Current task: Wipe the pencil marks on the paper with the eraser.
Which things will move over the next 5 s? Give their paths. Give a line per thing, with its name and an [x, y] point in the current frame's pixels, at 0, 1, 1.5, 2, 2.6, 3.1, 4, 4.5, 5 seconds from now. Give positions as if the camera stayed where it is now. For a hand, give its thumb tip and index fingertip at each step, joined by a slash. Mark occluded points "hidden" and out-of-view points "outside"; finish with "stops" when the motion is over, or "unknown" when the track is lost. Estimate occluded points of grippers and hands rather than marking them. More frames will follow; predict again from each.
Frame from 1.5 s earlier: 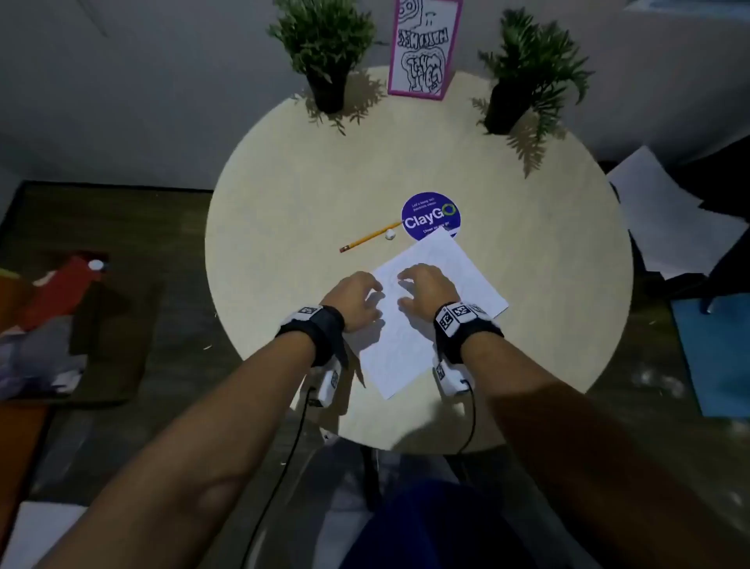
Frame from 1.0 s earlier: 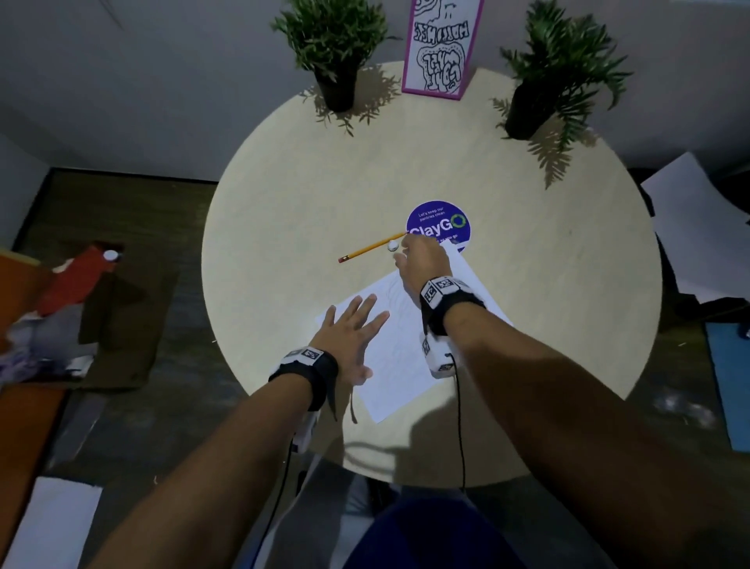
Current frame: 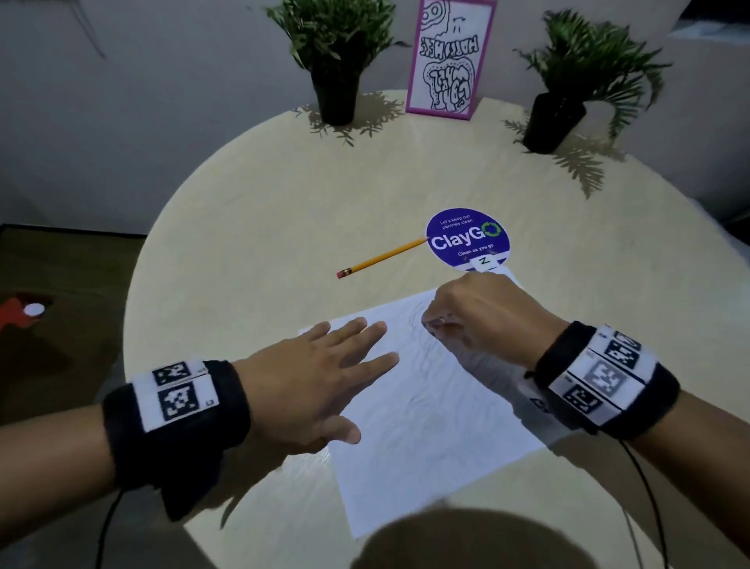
white paper sheet with pencil marks: [431, 399] [377, 411] [375, 398] [381, 395] stops
small white eraser: [432, 331] [451, 419] [463, 401] [458, 402] [464, 388] [447, 429] [446, 436] [456, 411] [470, 388]
left hand: [366, 433]/[396, 350] [368, 469]/[344, 405] [436, 468]/[463, 369] [440, 479]/[465, 362] [440, 482]/[467, 356] [436, 476]/[464, 365] [439, 475]/[462, 366] [437, 476]/[466, 360] [435, 474]/[461, 351]
right hand: [463, 323]/[458, 328] [471, 404]/[442, 412] [468, 396]/[464, 394] [457, 403]/[458, 398] [458, 389]/[465, 383] [449, 426]/[460, 420] [446, 431]/[460, 423] [456, 407]/[473, 402] [465, 386]/[484, 382]

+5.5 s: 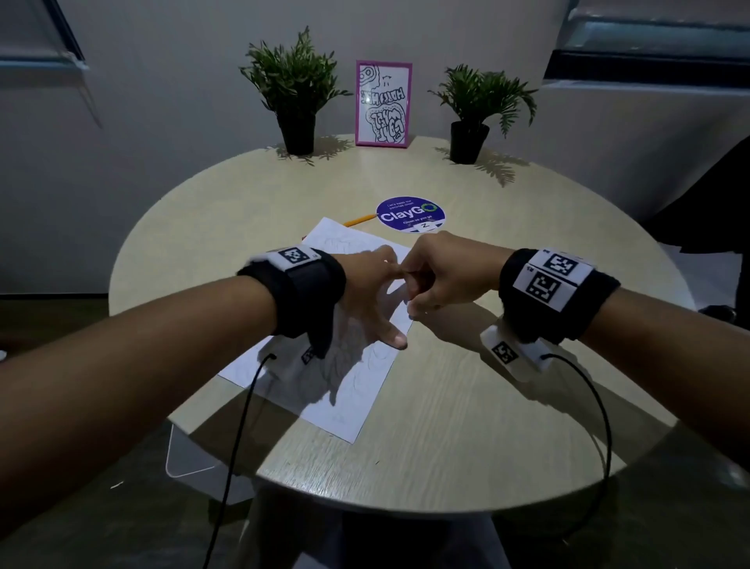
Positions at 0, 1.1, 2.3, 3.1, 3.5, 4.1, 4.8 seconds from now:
white paper sheet with pencil marks: [336, 319] [337, 319] [335, 320] [318, 350] stops
small white eraser: [412, 314] [422, 276] [405, 315] [419, 294] [422, 288] [425, 291] [407, 311]
left hand: [411, 348]/[413, 286] [400, 356]/[409, 263] [404, 355]/[413, 278] [404, 339]/[421, 271] [403, 346]/[421, 271] [401, 345]/[419, 269] [403, 344]/[422, 277]
right hand: [409, 312]/[422, 302] [420, 282]/[432, 274] [406, 313]/[415, 303] [414, 293]/[427, 291] [418, 289]/[431, 288] [423, 286]/[435, 287] [406, 306]/[421, 302]

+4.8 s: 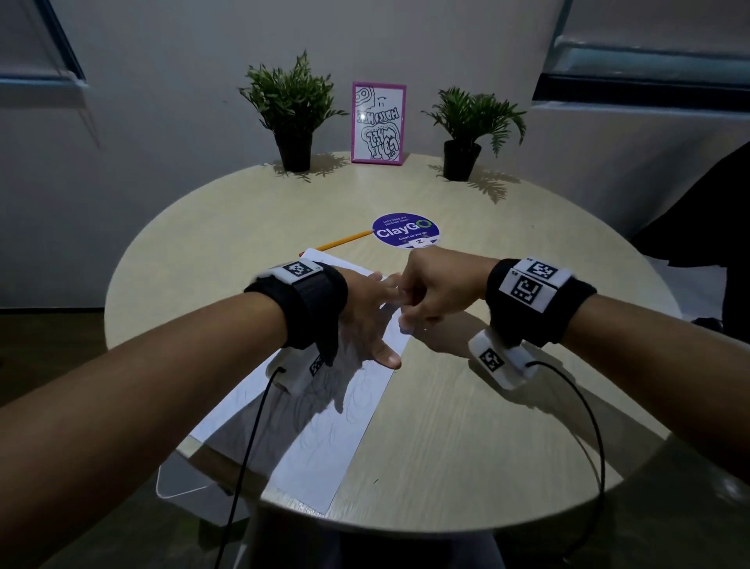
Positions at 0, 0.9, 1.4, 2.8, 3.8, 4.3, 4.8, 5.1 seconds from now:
white paper sheet with pencil marks: [316, 367] [320, 367] [317, 367] [318, 369] [320, 369] [319, 369] [298, 350] [301, 337]
small white eraser: [403, 327] [425, 288] [408, 316] [422, 291] [413, 298] [415, 300] [438, 338] [422, 333]
left hand: [400, 361]/[418, 293] [398, 364]/[405, 278] [398, 362]/[409, 282] [398, 364]/[405, 279] [400, 361]/[404, 278] [400, 362]/[404, 277] [349, 386]/[385, 294] [348, 371]/[387, 318]
right hand: [402, 322]/[417, 318] [420, 290]/[437, 288] [407, 316]/[422, 311] [419, 293]/[436, 289] [410, 296]/[426, 294] [411, 299]/[427, 296] [436, 331]/[443, 329] [418, 326]/[429, 321]

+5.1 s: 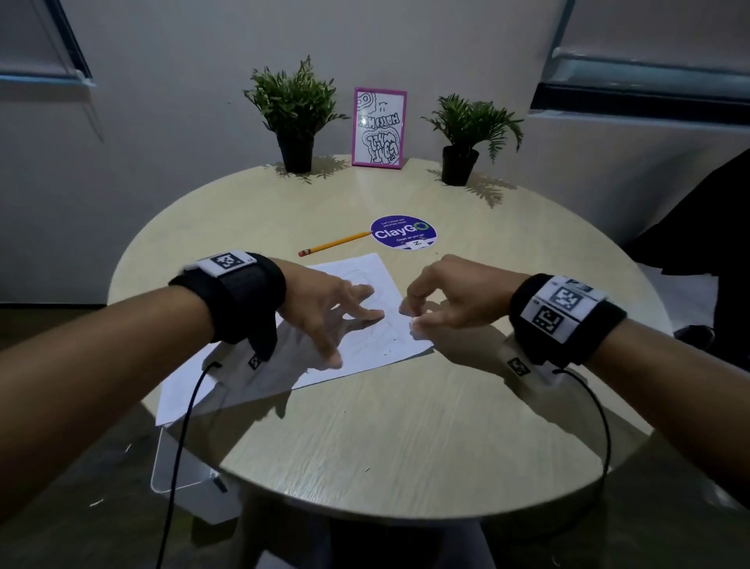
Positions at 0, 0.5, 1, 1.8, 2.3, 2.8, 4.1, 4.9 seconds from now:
small white eraser: [416, 330] [407, 314] [409, 331] [421, 354] [412, 325] [403, 297] [406, 316] [403, 326]
left hand: [344, 365]/[382, 315] [410, 366]/[394, 293] [411, 364]/[393, 277] [413, 365]/[393, 278] [413, 365]/[395, 277] [412, 365]/[396, 278] [412, 369]/[400, 282] [411, 367]/[394, 277]
right hand: [412, 323]/[423, 318] [404, 311]/[412, 304] [405, 327]/[408, 327] [419, 351]/[420, 350] [409, 330]/[410, 326] [401, 300]/[403, 297] [405, 314]/[410, 313] [402, 325]/[407, 326]

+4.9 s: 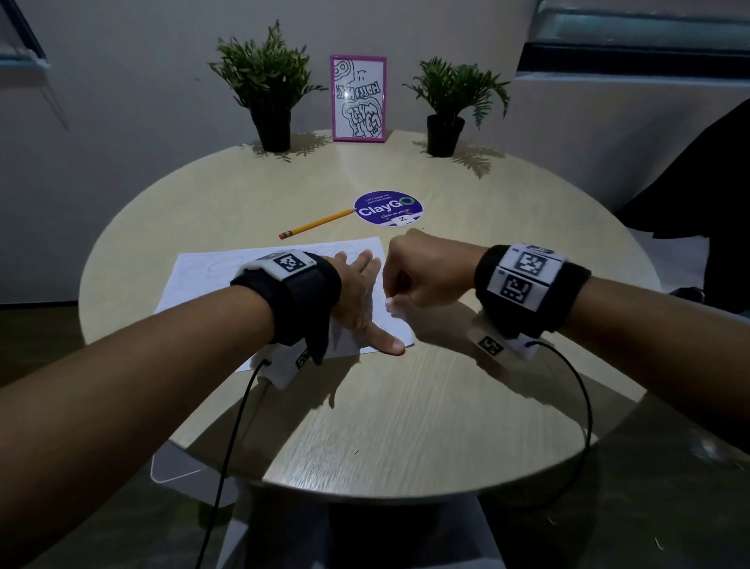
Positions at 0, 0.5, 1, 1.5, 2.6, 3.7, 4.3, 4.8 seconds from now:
small white eraser: [389, 305] [404, 310] [401, 303] [386, 331] [384, 311] [373, 306] [372, 309] [378, 325]
left hand: [399, 347]/[379, 255] [399, 345]/[375, 256] [384, 338]/[392, 273] [383, 354]/[389, 271] [388, 353]/[385, 262] [387, 347]/[387, 283] stops
right hand: [388, 304]/[394, 304] [398, 309]/[400, 302] [398, 299]/[404, 296] [386, 328]/[382, 327] [381, 309]/[387, 305] [372, 308]/[379, 302] [372, 311]/[383, 305] [375, 322]/[385, 312]

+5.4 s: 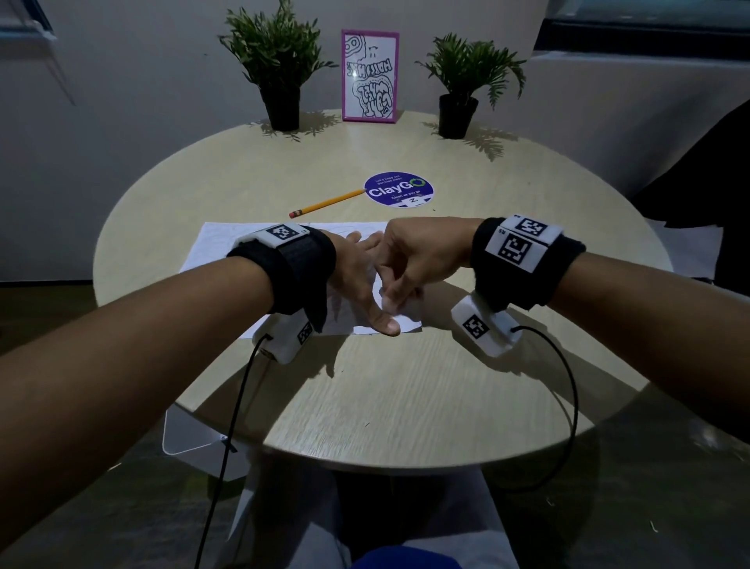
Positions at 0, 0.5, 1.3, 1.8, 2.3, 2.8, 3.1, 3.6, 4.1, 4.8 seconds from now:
small white eraser: [388, 306] [393, 312] [387, 297] [391, 275] [385, 297] [384, 288] [382, 292] [379, 292] [393, 281] [387, 292]
left hand: [398, 333]/[401, 269] [397, 330]/[399, 266] [395, 329]/[389, 280] [391, 330]/[397, 244] [394, 329]/[398, 259] [391, 327]/[386, 265] [393, 329]/[393, 273] [397, 331]/[393, 276] [372, 324]/[395, 257] [373, 319]/[393, 259]
right hand: [385, 303]/[393, 297] [387, 309]/[399, 301] [384, 295]/[391, 291] [389, 279]/[386, 270] [383, 292]/[380, 287] [384, 287]/[382, 284] [382, 290]/[379, 287] [377, 292]/[375, 289] [391, 277]/[389, 275] [387, 284]/[383, 285]

